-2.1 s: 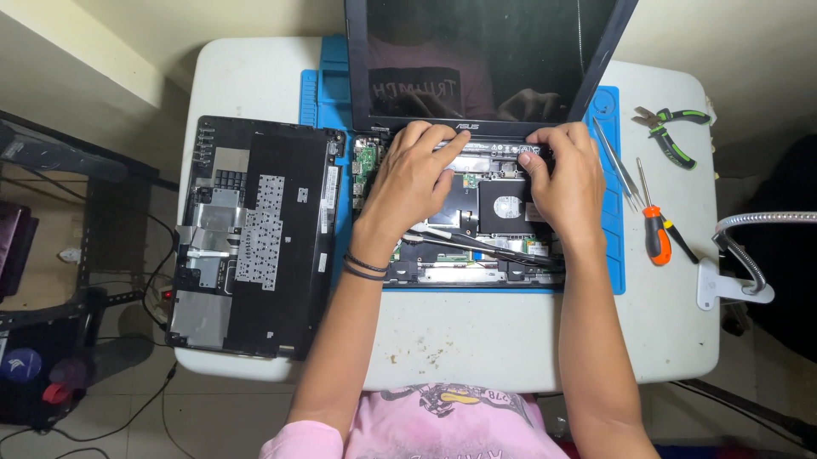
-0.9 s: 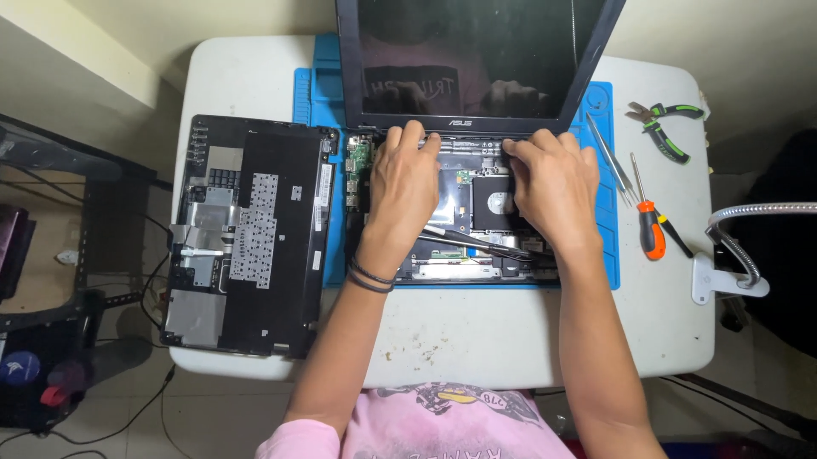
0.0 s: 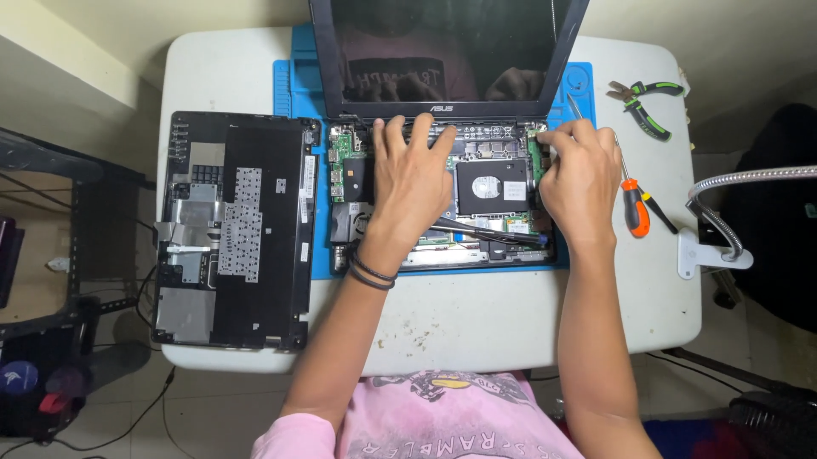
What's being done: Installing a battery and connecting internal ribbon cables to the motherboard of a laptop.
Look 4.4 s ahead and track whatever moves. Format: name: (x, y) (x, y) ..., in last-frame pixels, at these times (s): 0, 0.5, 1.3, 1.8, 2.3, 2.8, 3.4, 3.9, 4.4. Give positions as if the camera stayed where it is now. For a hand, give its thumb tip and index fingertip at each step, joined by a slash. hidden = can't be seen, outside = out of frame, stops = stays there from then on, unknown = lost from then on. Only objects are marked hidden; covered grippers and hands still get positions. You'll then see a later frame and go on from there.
long black screwdriver with blue cap: (475, 231) (475, 231) (475, 231) (475, 231) (475, 231) (481, 232) (477, 229) (501, 176) (504, 155)
black and white toothbrush: (449, 228) (449, 228) (449, 228) (449, 228) (453, 225) (459, 200) (433, 191) (448, 192) (447, 188)
black laptop battery: (460, 134) (470, 135) (451, 135) (438, 134) stops
left hand: (433, 170)/(450, 133) (449, 168)/(466, 138) (468, 168)/(489, 129) (465, 184)/(441, 135) (442, 172)/(434, 144) (423, 179)/(439, 162) (375, 156)/(405, 155) (419, 166)/(413, 185) (404, 154)/(410, 139)
right hand: (568, 157)/(540, 143) (539, 157)/(522, 150) (547, 152)/(522, 135) (483, 224)/(505, 201) (476, 236)/(478, 225) (490, 214)/(494, 202) (471, 235)/(477, 234) (502, 169)/(503, 179) (507, 150)/(511, 134)

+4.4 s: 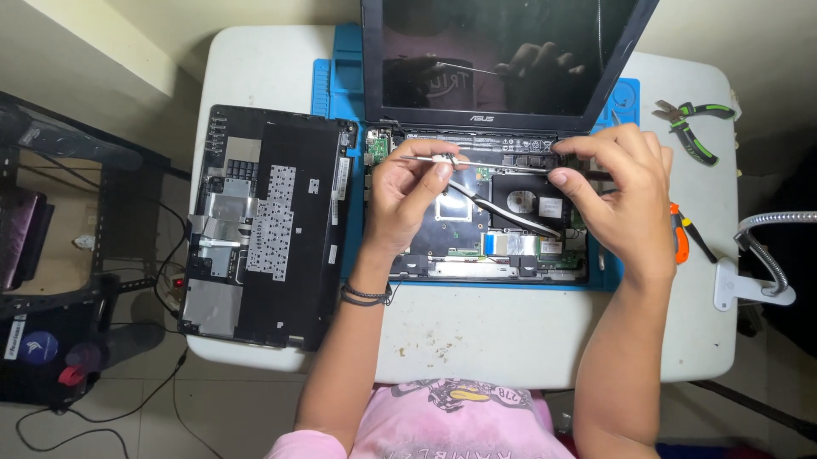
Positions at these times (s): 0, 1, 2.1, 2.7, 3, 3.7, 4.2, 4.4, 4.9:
long black screwdriver with blue cap: (543, 171) (559, 148) (577, 156) (575, 161) (580, 159) (602, 154) (617, 169) (611, 172) (608, 171)
black and white toothbrush: (498, 210) (496, 213) (493, 215) (499, 217) (500, 215) (530, 222) (503, 214) (498, 215) (495, 220)
left hand: (449, 168)/(455, 153) (451, 166)/(452, 158) (447, 167)/(456, 157) (449, 168)/(461, 172) (459, 169)/(466, 172) (468, 182)/(471, 178) (429, 161)/(420, 160) (434, 163)/(425, 163) (437, 166)/(430, 167)
right hand: (553, 170)/(558, 153) (643, 124)/(625, 143) (672, 129)/(661, 150) (659, 136)/(660, 152) (668, 127)/(663, 145) (725, 129)/(695, 144) (768, 162)/(726, 171) (755, 164)/(719, 173) (751, 165)/(713, 171)

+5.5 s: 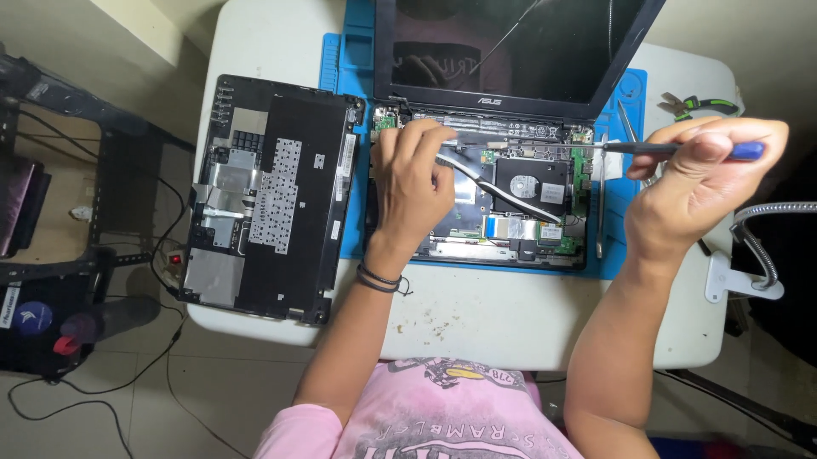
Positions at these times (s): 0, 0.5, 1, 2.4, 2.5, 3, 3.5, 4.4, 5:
long black screwdriver with blue cap: (603, 147) (562, 141) (535, 131) (537, 68) (537, 71) (549, 78) (545, 98) (576, 142) (537, 153)
left hand: (429, 168)/(453, 141) (432, 172)/(453, 151) (434, 173)/(457, 151) (446, 161)/(457, 143) (445, 161)/(457, 144) (446, 160)/(458, 146) (446, 163)/(460, 149) (463, 160)/(475, 153) (441, 161)/(430, 128)
right hand: (713, 138)/(708, 135) (648, 118)/(653, 122) (596, 112)/(596, 112) outside/(555, 30) (548, 2)/(559, 26) (566, 3)/(572, 17) (566, 31)/(565, 45) (665, 123)/(667, 113) (563, 162)/(570, 161)

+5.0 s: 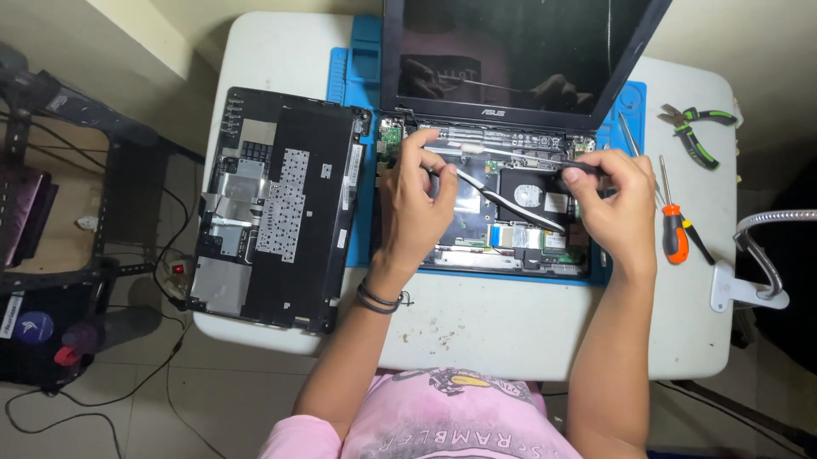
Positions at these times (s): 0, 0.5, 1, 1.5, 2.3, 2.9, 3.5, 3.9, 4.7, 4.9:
long black screwdriver with blue cap: (543, 161) (517, 163) (490, 154) (520, 168) stops
black and white toothbrush: (503, 201) (481, 200) stops
left hand: (448, 169)/(438, 136) (463, 212)/(450, 178) (473, 229)/(447, 176) (474, 241)/(445, 202) (478, 250)/(445, 213) (396, 198)/(394, 160) (395, 192)/(393, 150) stops
right hand: (567, 170)/(574, 169) (553, 173)/(562, 168) (499, 151)/(505, 145) (398, 126)/(400, 121) (407, 144)/(404, 139) (412, 139)/(407, 137) (411, 142)/(405, 138) stops

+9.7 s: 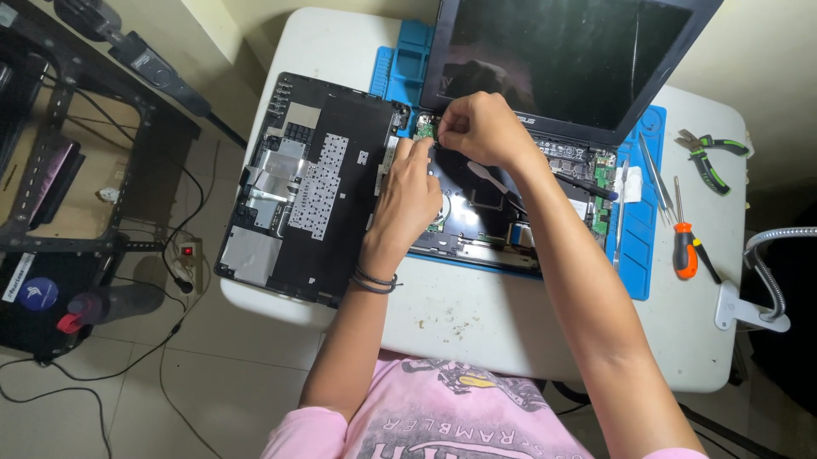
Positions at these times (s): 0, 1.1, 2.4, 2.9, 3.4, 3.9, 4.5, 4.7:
black and white toothbrush: (511, 198) (511, 198) (511, 198) (526, 198) (530, 224) (546, 219) (522, 221) (520, 219)
left hand: (422, 176)/(430, 142) (425, 176)/(433, 147) (442, 192)/(455, 148) (461, 196)/(472, 162) (469, 224)/(473, 209) (446, 217)/(471, 195) (422, 217)/(443, 206) (417, 217)/(438, 213)
right hand: (443, 141)/(442, 136) (445, 143)/(444, 135) (585, 211)/(589, 201) (575, 220)/(578, 216) (582, 235)/(586, 232) (594, 233)/(597, 232) (563, 224)/(568, 219) (531, 227)/(530, 219)

